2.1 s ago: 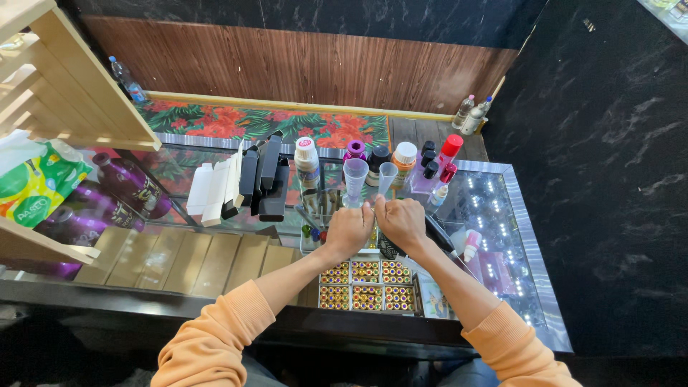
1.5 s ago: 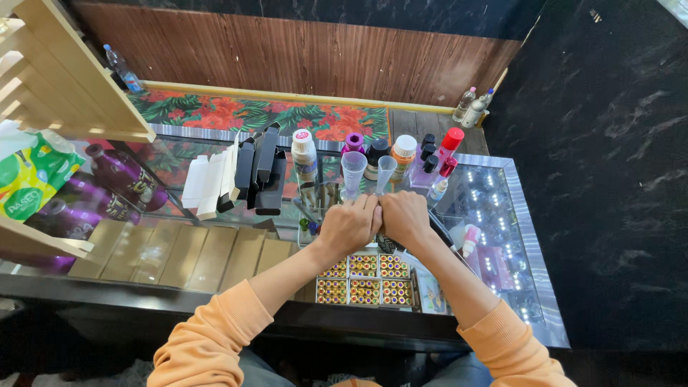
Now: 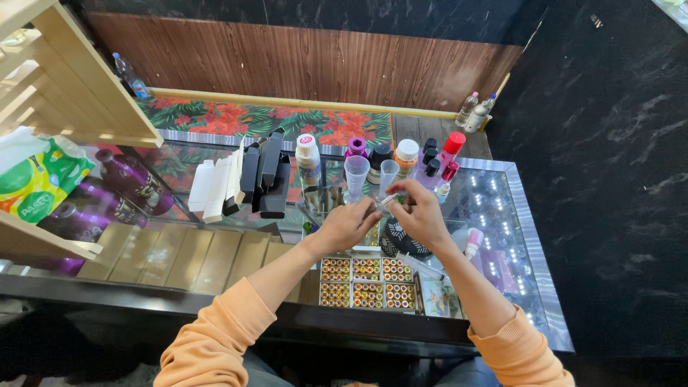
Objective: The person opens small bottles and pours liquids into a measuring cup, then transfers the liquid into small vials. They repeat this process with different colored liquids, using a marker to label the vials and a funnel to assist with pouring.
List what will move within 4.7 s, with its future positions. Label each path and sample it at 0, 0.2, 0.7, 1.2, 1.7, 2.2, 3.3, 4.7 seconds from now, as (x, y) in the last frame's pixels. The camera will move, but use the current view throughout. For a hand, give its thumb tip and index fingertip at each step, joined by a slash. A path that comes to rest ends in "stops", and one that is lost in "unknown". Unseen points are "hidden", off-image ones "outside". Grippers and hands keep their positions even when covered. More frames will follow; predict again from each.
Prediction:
small clear glass vial: (374, 211) (375, 209) (373, 208) (375, 213) (374, 213) (374, 212) (372, 214) (350, 218)
small translucent funnel: hidden hidden hidden hidden hidden hidden (377, 207) (351, 202)
small white spray pump top: (390, 199) (389, 201) (418, 186) (401, 192) hidden hidden hidden hidden
left hand: (380, 214)/(373, 213) (381, 215)/(371, 213) (381, 216)/(374, 208) (381, 223)/(379, 208) (380, 220)/(378, 206) (379, 220)/(375, 207) (376, 219)/(371, 211) (334, 194)/(343, 192)
right hand: (392, 202)/(387, 191) (392, 202)/(391, 198) (425, 187)/(419, 182) (409, 196)/(399, 189) (409, 194)/(400, 198) (399, 201)/(396, 200) (389, 201)/(388, 201) (387, 207)/(384, 206)

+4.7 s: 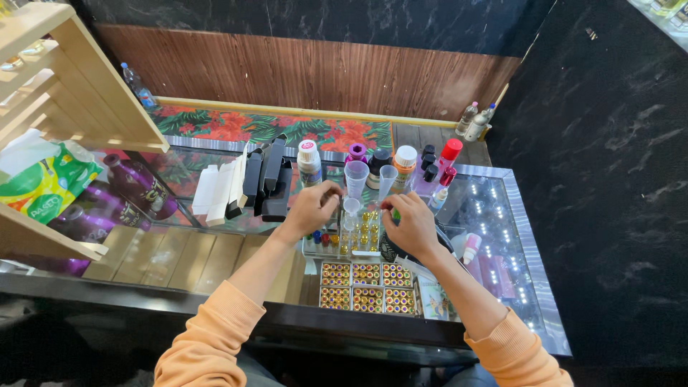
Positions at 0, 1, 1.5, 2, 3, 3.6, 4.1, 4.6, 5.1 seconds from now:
large translucent measuring cup: (356, 177) (377, 196) (393, 185) (412, 182) (417, 181) (406, 186) (400, 189) stops
small clear glass vial: (350, 221) (351, 222) (360, 221) (381, 222) (373, 220) stops
small translucent funnel: (351, 205) (352, 207) (361, 208) (385, 210) (375, 207) stops
left hand: (335, 198)/(343, 196) (343, 198)/(354, 199) (371, 231)/(365, 214) (386, 231)/(379, 216) (379, 224)/(375, 198) (370, 209)/(370, 200) stops
right hand: (387, 211)/(383, 210) (372, 215)/(390, 203) (385, 204)/(403, 178) (401, 195)/(415, 176) (403, 190)/(424, 168) (403, 196)/(409, 174) (403, 196)/(403, 175) stops

